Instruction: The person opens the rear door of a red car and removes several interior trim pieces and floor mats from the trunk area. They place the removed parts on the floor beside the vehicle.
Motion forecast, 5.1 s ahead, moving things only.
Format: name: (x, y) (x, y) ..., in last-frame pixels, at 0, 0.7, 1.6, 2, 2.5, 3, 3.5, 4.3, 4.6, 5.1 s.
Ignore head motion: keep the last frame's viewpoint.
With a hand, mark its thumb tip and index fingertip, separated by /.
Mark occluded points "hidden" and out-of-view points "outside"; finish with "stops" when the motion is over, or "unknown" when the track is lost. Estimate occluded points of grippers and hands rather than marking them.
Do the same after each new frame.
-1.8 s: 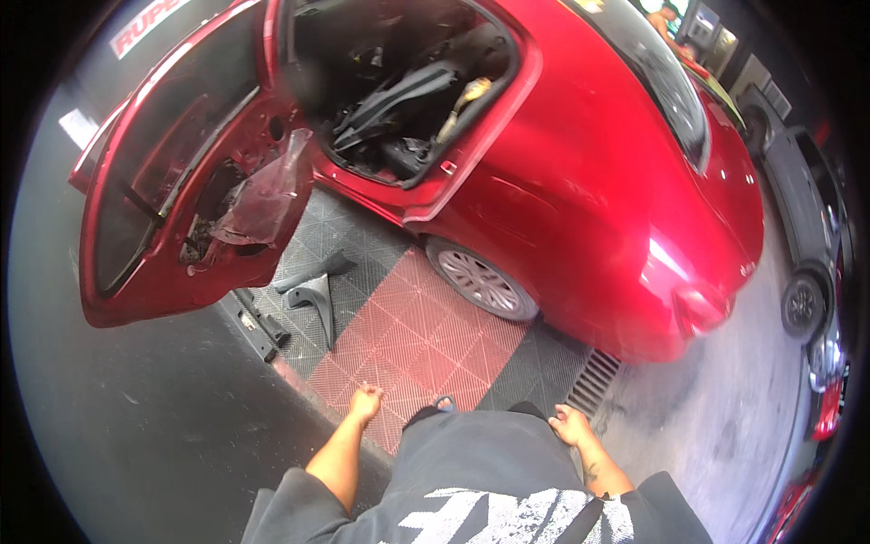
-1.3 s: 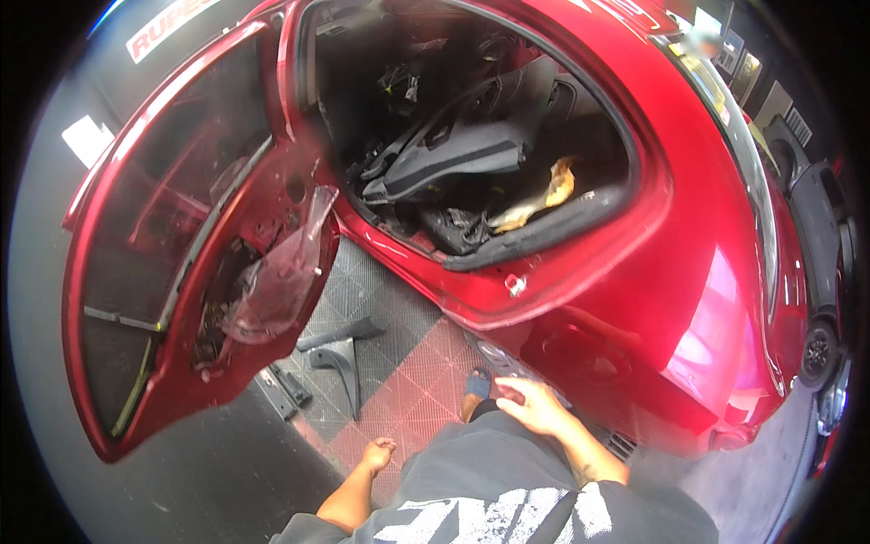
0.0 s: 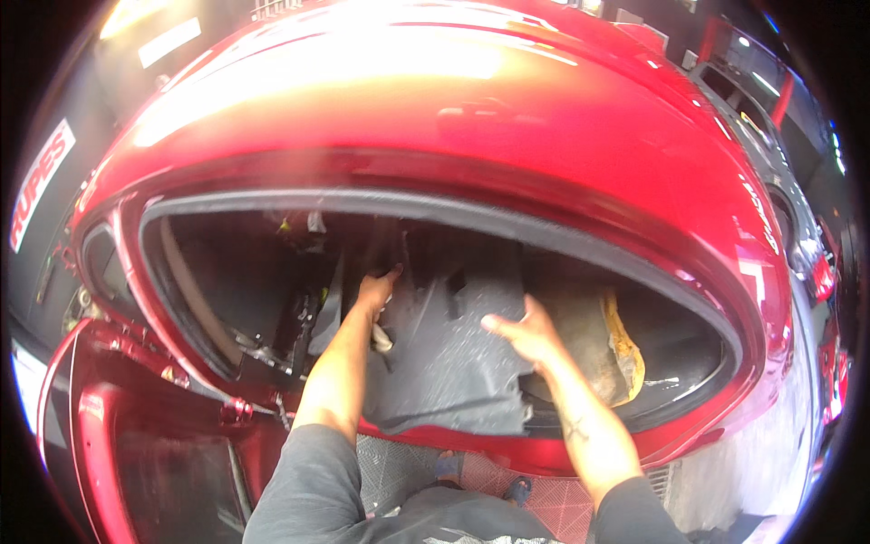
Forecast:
dark gray door panel with blue felt backing: (446, 340) (500, 406) outside outside outside outside outside outside outside outside
left hand: (391, 271)/(380, 272) (401, 365)/(391, 356) outside outside (431, 485)/(434, 476) (485, 511)/(499, 502) (525, 496)/(537, 487) (635, 483)/(625, 479) (684, 473)/(671, 478) (582, 493)/(576, 492)
right hand: (478, 319)/(495, 298) (551, 463)/(560, 426) outside outside outside outside outside outside outside outside

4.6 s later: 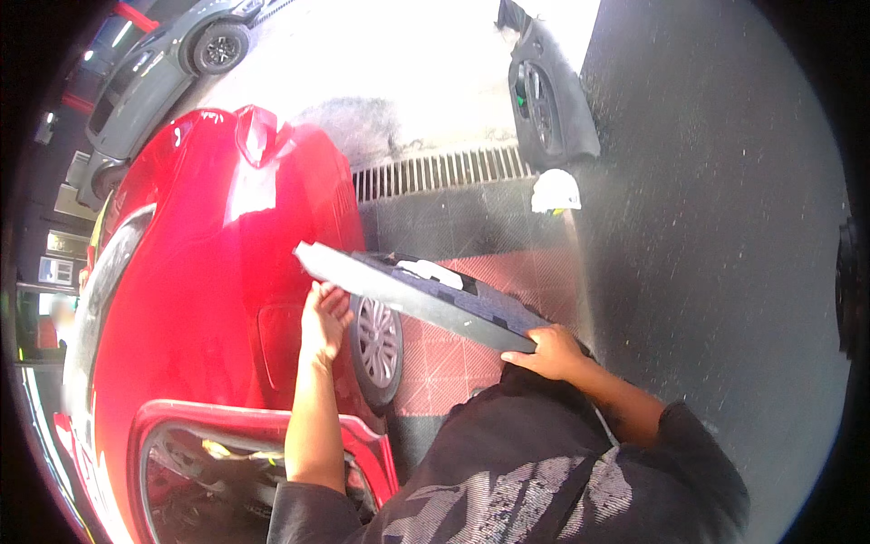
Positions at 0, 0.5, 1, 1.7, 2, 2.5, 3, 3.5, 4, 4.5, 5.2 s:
dark gray door panel with blue felt backing: (446, 302) (484, 162) (505, 95) (530, 106) (531, 105) (535, 114) (536, 125) stops
dark gray rounded door panel with armrest: (187, 455) (187, 455) (187, 455) (187, 455) (187, 455) (187, 455) (187, 455) (187, 455) (187, 455) (187, 455) (199, 495)
left hand: (312, 290)/(333, 289) (388, 362)/(392, 363) (361, 250)/(365, 251) (359, 175)/(357, 184) (366, 173)/(363, 184) (388, 204)/(387, 214) (422, 270)/(420, 274) (516, 393)/(517, 397) (474, 433)/(477, 433) (457, 472)/(459, 469) (358, 527)/(360, 519)
right hand: (508, 357)/(529, 344) (503, 178)/(517, 186) (499, 93)/(514, 104) (553, 103)/(558, 91) (551, 127)/(547, 121) (562, 137)/(562, 133) (546, 142)/(547, 139) (428, 245)/(421, 248) (358, 420)/(352, 422) (177, 451)/(161, 434) (196, 466)/(182, 467)

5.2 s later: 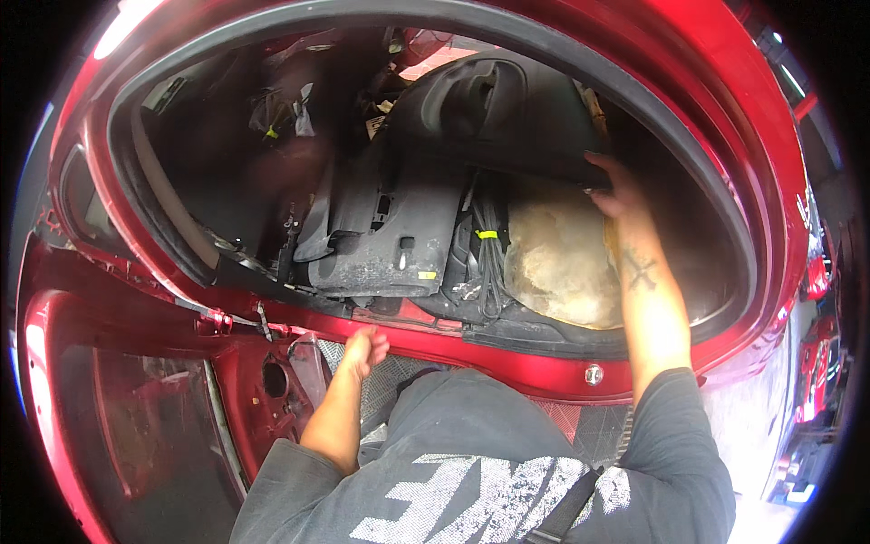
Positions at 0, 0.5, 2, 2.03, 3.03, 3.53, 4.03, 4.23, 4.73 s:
dark gray rounded door panel with armrest: (492, 116) (508, 188) (512, 350) (510, 355) (491, 508) (529, 529) (523, 520) (529, 515) (593, 522)
left hand: (371, 327)/(378, 327) (424, 163)/(419, 158) (456, 387)/(405, 360) (460, 404)/(409, 381) (477, 502)/(474, 496) (468, 439)/(463, 432) (560, 416)/(544, 409) (589, 425)/(574, 415) (537, 455)/(534, 437)
right hand: (591, 196)/(591, 161) (584, 305)/(582, 288) (608, 493)/(640, 441) (609, 495)/(642, 443) outside outside (539, 543)/(545, 539) (546, 543)/(552, 541) (605, 538)/(599, 539)

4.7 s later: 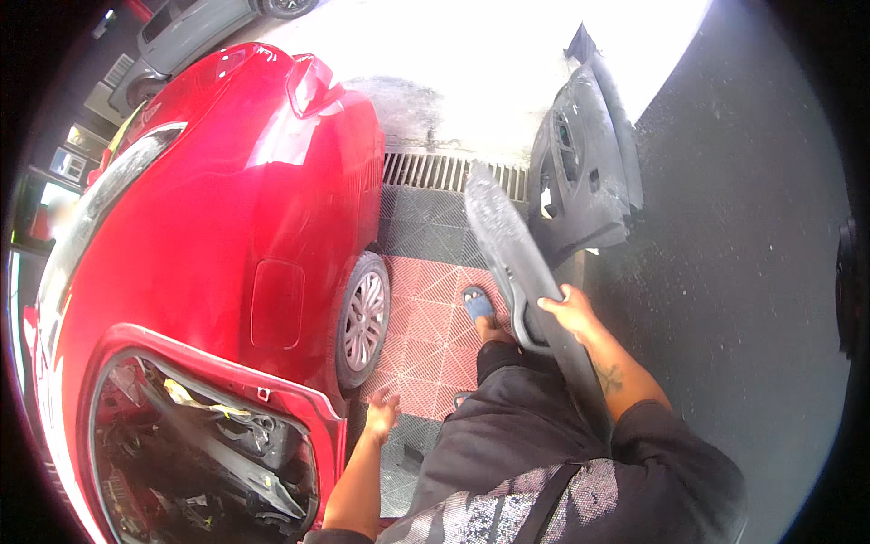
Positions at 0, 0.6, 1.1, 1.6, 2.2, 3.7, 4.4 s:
dark gray rounded door panel with armrest: (533, 292) (556, 210) (538, 159) stops
dark gray door panel with yellow sticker: (238, 462) (238, 462) (238, 462) (238, 462) (238, 462) (238, 462) (217, 465)
left hand: (398, 397)/(388, 390) (362, 357)/(357, 358) (365, 324)/(357, 324) (387, 316)/(379, 318) (423, 385)/(418, 390) (445, 485)/(444, 481) (283, 480)/(286, 491)
right hand: (541, 299)/(551, 298) (574, 186)/(582, 186) (570, 235)/(583, 229) (557, 232)/(564, 230) (492, 227)/(490, 220) (291, 446)/(290, 440) (305, 447)/(305, 440)

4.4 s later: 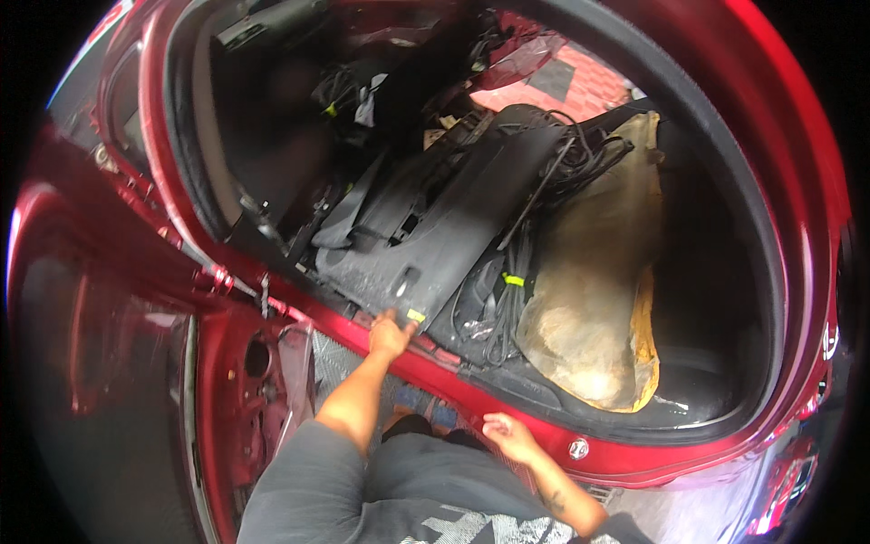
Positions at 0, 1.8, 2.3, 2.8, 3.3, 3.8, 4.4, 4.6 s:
dark gray door panel with yellow sticker: (449, 218) (478, 280) (473, 347) (438, 490) (430, 519) outside outside outside
left hand: (414, 327)/(390, 310) (376, 339)/(376, 338) (412, 380)/(416, 377) (298, 356)/(311, 344) (386, 392)/(390, 410) (493, 458)/(481, 466) outside/(594, 528) (529, 542)/(535, 521)
right hand: (484, 430)/(485, 420) (532, 358)/(536, 320) (512, 448)/(520, 397) outside/(488, 531) outside outside outside outside

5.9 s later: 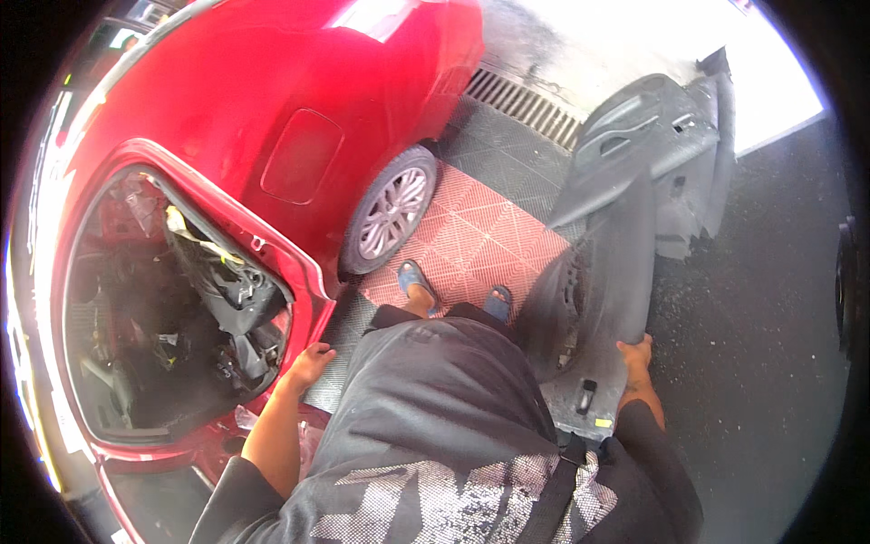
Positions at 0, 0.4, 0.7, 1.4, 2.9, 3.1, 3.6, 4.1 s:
dark gray door panel with yellow sticker: (598, 306) (579, 289) (579, 289) hidden hidden hidden hidden hidden
dark gray angled plastic trim piece: (240, 359) (240, 359) (240, 359) (240, 359) (240, 359) (240, 359) (241, 359) (215, 360)
left hand: (336, 353)/(329, 347) (359, 362)/(352, 359) (388, 388)/(388, 390) (367, 395)/(370, 394) (309, 341)/(314, 339) (287, 362)/(293, 361) (274, 351)/(283, 369) (222, 366)/(227, 357)
right hand: (619, 347)/(644, 334) (587, 330)/(603, 308) (513, 264)/(515, 247) (434, 284)/(443, 270) (275, 299)/(275, 289) (242, 305)/(236, 297) (249, 316)/(232, 305) (250, 317)/(235, 303)

